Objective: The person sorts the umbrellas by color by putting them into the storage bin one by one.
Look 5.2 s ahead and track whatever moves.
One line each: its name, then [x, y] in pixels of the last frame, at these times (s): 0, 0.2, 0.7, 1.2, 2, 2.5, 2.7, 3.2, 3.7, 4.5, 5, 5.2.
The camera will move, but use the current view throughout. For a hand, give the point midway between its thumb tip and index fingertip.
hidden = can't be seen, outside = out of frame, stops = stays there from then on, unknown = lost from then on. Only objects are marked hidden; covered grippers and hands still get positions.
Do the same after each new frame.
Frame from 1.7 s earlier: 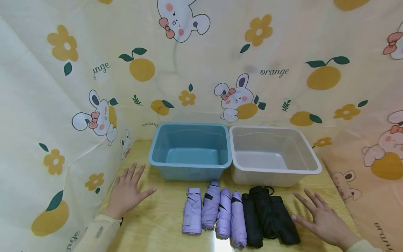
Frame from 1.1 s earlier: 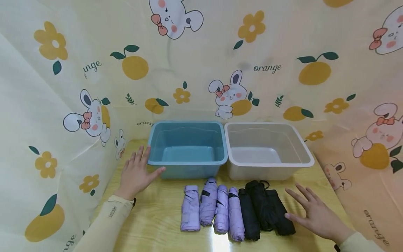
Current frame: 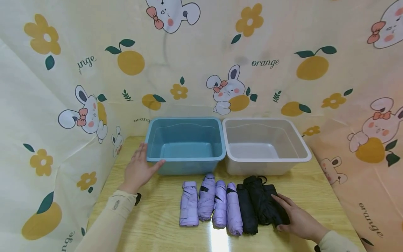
black folded umbrella: [276, 206] [276, 206] [276, 205] [275, 205] [280, 205] [296, 202] [304, 200] [284, 168] [262, 141] [245, 141] [238, 145] [238, 147]
right hand: [276, 210] [276, 211] [276, 212] [276, 213] [282, 213] [298, 211] [304, 207] [287, 176] [265, 149] [246, 145] [237, 148] [236, 150]

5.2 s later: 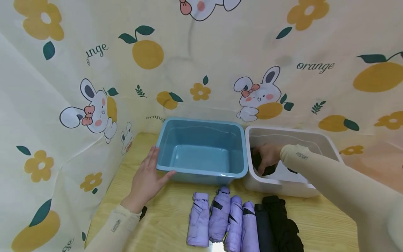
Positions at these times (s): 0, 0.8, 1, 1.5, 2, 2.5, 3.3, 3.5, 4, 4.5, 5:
right hand: [259, 164] [256, 169] [255, 168] [265, 165] [301, 191] [295, 237] [287, 237] stops

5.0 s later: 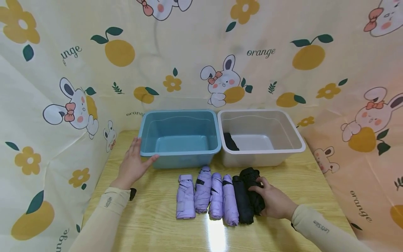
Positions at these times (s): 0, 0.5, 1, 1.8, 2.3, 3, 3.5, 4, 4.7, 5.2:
bulky black folded umbrella: [254, 191] [254, 191] [253, 191] [254, 191] [254, 191] [257, 189] [270, 194] [288, 163] [269, 129] [256, 129]
right hand: [258, 200] [259, 200] [258, 201] [259, 203] [259, 203] [262, 203] [275, 209] [289, 178] [271, 138] [258, 136]

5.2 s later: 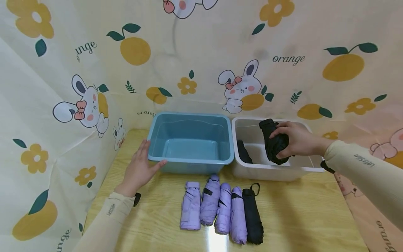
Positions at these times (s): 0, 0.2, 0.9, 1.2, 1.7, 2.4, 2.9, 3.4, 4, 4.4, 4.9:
bulky black folded umbrella: [275, 141] [269, 144] [255, 151] [254, 152] [253, 152] [258, 151] stops
right hand: [277, 149] [271, 150] [261, 159] [259, 162] [259, 163] [272, 156] [291, 171] [292, 219] [275, 229] [265, 223] [257, 222]

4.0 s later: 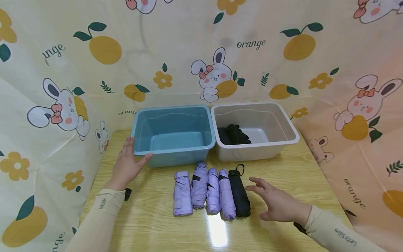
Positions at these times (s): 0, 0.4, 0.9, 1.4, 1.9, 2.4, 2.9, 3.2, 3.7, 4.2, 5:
black folded umbrella: [239, 193] [239, 193] [239, 193] [238, 193] [238, 193] [239, 193] [240, 193] [242, 192] [250, 191] [254, 191] [262, 187]
right hand: [256, 201] [248, 199] [241, 199] [239, 200] [238, 200] [238, 201] [240, 202] [243, 203] [250, 201] [255, 202] [262, 200]

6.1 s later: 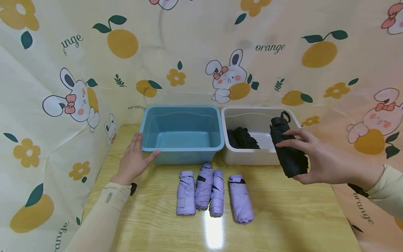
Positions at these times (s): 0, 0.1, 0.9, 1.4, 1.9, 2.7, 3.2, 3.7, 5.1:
black folded umbrella: [288, 147] [288, 141] [273, 126] [266, 129] [264, 134] [260, 138] stops
right hand: [289, 163] [289, 156] [274, 136] [266, 137] [264, 141] [261, 146] [260, 148] [262, 147] [250, 202]

